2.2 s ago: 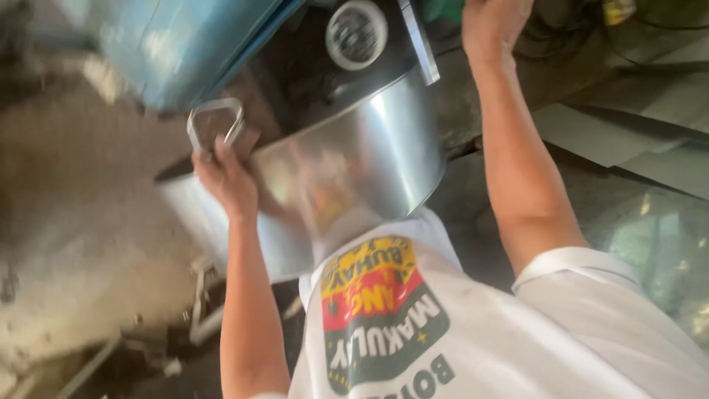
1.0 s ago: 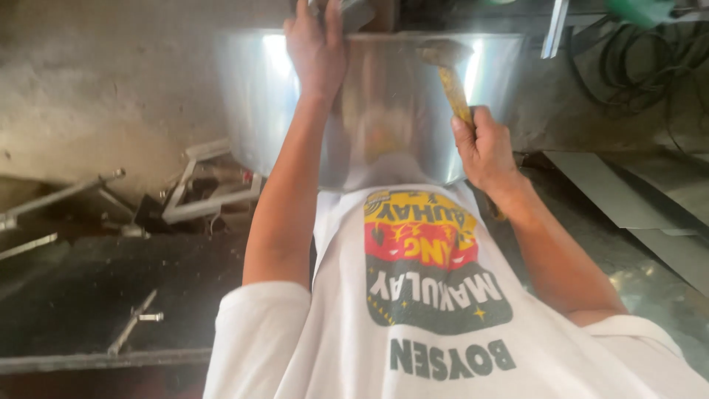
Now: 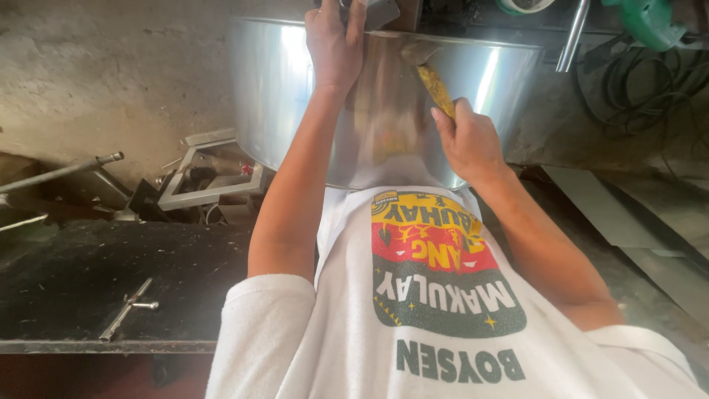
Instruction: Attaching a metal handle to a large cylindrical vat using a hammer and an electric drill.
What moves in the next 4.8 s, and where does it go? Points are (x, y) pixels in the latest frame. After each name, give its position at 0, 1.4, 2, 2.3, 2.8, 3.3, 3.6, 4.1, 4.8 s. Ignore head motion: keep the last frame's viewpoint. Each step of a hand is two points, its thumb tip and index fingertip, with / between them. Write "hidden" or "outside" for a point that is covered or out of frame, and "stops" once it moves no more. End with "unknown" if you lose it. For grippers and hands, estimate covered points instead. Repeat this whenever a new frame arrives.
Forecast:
metal loop handle with bracket: (377, 11) (391, 35) (388, 35) (389, 36) (391, 35) (387, 47) (388, 53) (392, 35) (392, 37)
yellow-handled hammer: (443, 98) (470, 72) (445, 67) (445, 67) (447, 66) (450, 59) (450, 61) (450, 66) (449, 67)
left hand: outside (379, 46)/(368, 24) (381, 48)/(369, 29) (383, 46)/(372, 24) (383, 47)/(372, 26) (376, 71)/(369, 46) (380, 68)/(367, 41) (381, 44)/(369, 29) (384, 51)/(369, 36)
right hand: (435, 109)/(455, 115) (425, 75)/(456, 80) (401, 63)/(436, 60) (401, 62)/(434, 60) (402, 63)/(437, 59) (401, 73)/(438, 60) (400, 74)/(438, 61) (403, 62)/(437, 56) (404, 66)/(437, 58)

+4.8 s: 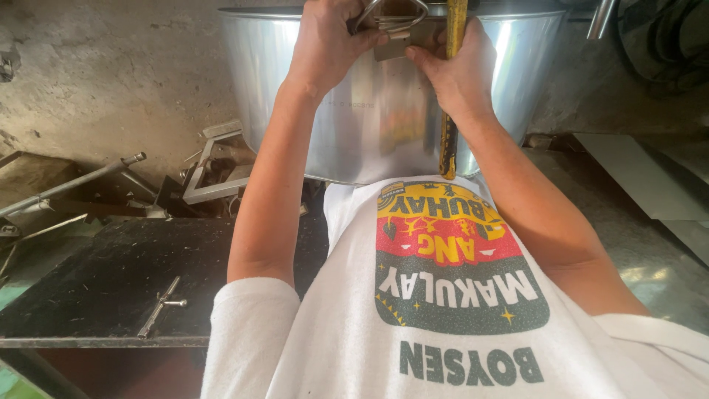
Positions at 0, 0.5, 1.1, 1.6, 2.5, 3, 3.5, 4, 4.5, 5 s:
large shiny metal vat: (390, 98) (391, 99) (398, 98) (396, 92) (409, 87) (411, 73) (409, 89) (395, 96) stops
metal loop handle with bracket: (393, 22) (393, 23) (385, 31) (382, 28) (389, 24) (388, 18) (387, 7) (385, 11) (380, 9) (378, 7)
yellow-handled hammer: (454, 58) (453, 58) (462, 51) (490, 5) (496, 8) (496, 8) (496, 8) (496, 8) outside (495, 89)
left hand: (384, 39)/(367, 24) (383, 39)/(365, 25) (376, 40)/(354, 38) (372, 38)/(354, 34) (380, 36)/(365, 26) (378, 31)/(371, 19) (377, 28)/(363, 28) (377, 26)/(360, 30) stops
right hand: (409, 53)/(445, 41) (408, 52)/(444, 41) (403, 57)/(446, 42) (461, 18)/(481, 18) unknown

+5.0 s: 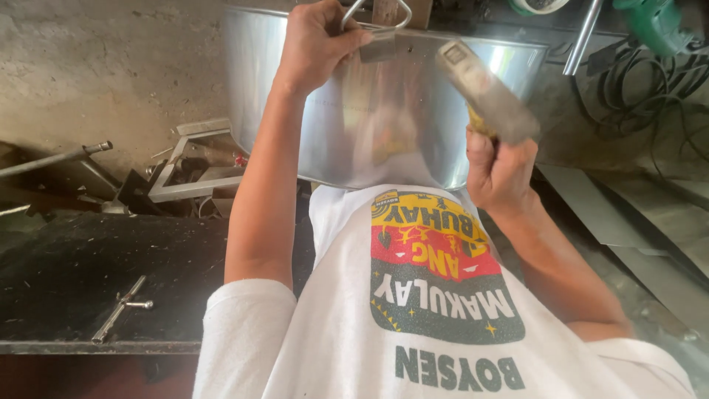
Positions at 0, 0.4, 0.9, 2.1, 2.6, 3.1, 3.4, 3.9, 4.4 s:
metal loop handle with bracket: (377, 24) (367, 39) (368, 30) (394, 42) (396, 38) (395, 41) (396, 42) (394, 39) (398, 45)
yellow-handled hammer: (483, 109) (440, 97) (423, 38) (445, 74) (447, 73) (446, 74) (446, 75) (478, 96) (461, 105)
left hand: (369, 39)/(354, 43) (359, 45)/(349, 40) (357, 41)/(354, 32) (383, 46)/(381, 25) (385, 41)/(376, 28) (385, 37)/(381, 25) (385, 35)/(380, 23) (386, 41)/(380, 24) (374, 45)/(383, 29)
right hand: (470, 119)/(472, 113) (434, 101)/(454, 103) (411, 49)/(424, 41) (409, 85)/(418, 85) (414, 83)/(421, 85) (415, 83)/(420, 84) (415, 84)/(420, 85) (458, 103)/(462, 108) (445, 114)/(456, 121)

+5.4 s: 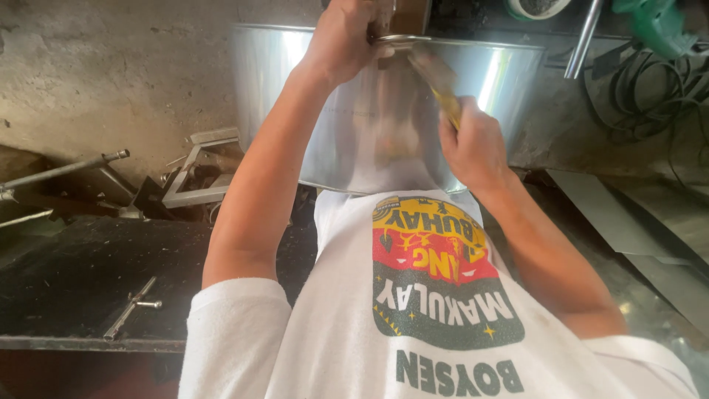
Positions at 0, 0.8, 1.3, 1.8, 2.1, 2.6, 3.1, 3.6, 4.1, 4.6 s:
metal loop handle with bracket: (399, 42) (401, 38) (408, 33) (414, 34) (414, 35) (403, 39) (408, 58) (402, 42) stops
yellow-handled hammer: (448, 102) (422, 116) (430, 79) (429, 57) (427, 56) (465, 96) (443, 101) (480, 126) (439, 89) (428, 68)
left hand: (386, 45)/(377, 24) (389, 50)/(376, 31) (382, 42)/(380, 23) (391, 47)/(386, 12) (392, 47)/(386, 8) (389, 52)/(375, 29) (388, 48)/(378, 25) (386, 49)/(375, 29) (385, 44)/(377, 12) (366, 41)/(363, 26)
right hand: (441, 114)/(454, 110) (417, 111)/(418, 94) (421, 87)/(427, 74) (411, 57)/(423, 55) (410, 60)/(423, 56) (455, 109)/(475, 103) (439, 105)/(462, 104) (446, 108)/(457, 97) (432, 89)/(436, 76) (420, 68)/(418, 60)

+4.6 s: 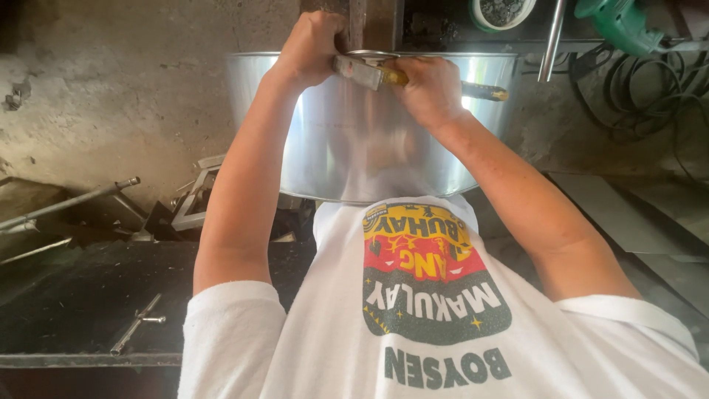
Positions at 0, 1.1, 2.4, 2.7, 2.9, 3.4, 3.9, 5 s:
large shiny metal vat: (371, 124) (379, 123) (389, 112) (387, 115) (374, 113) (367, 114) stops
metal loop handle with bracket: (371, 54) (369, 54) (371, 53) (374, 54) (376, 50) (369, 43) stops
yellow-handled hammer: (399, 78) (410, 75) hidden hidden (521, 50) (400, 74) (396, 88) (387, 75)
left hand: (340, 59)/(336, 45) (356, 60)/(337, 47) (365, 58)/(339, 39) (362, 56)/(340, 39) (363, 57)/(338, 32) (359, 56)/(350, 52) (357, 65)/(359, 41) (375, 70)/(373, 57)

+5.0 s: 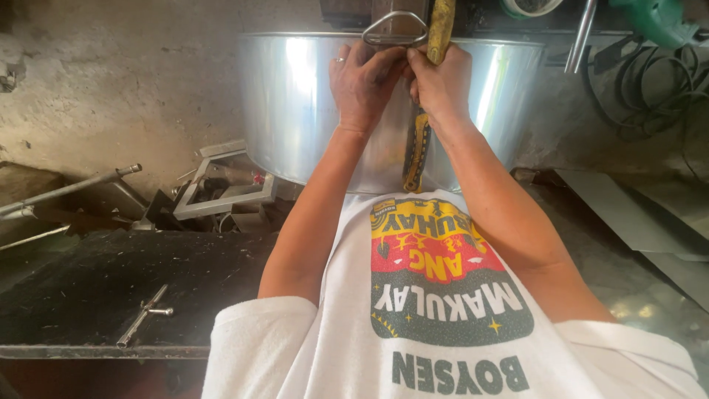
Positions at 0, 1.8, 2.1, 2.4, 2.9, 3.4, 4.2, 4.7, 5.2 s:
large shiny metal vat: (388, 113) (407, 105) (400, 106) (406, 106) (398, 107) (398, 109) (401, 108) (394, 108) (387, 111)
metal loop handle with bracket: (394, 33) (406, 24) (407, 23) (407, 24) (407, 27) (406, 28) (407, 26) (406, 29) (400, 32)
yellow-handled hammer: (430, 78) outside outside outside outside outside (597, 59) (557, 97) (452, 96)
left hand: (401, 64)/(400, 51) (417, 53)/(411, 44) (417, 54)/(412, 41) (416, 57)/(411, 42) (417, 56)/(411, 42) (416, 54)/(409, 43) (417, 54)/(410, 44) (416, 55)/(409, 47) (411, 55)/(403, 48)

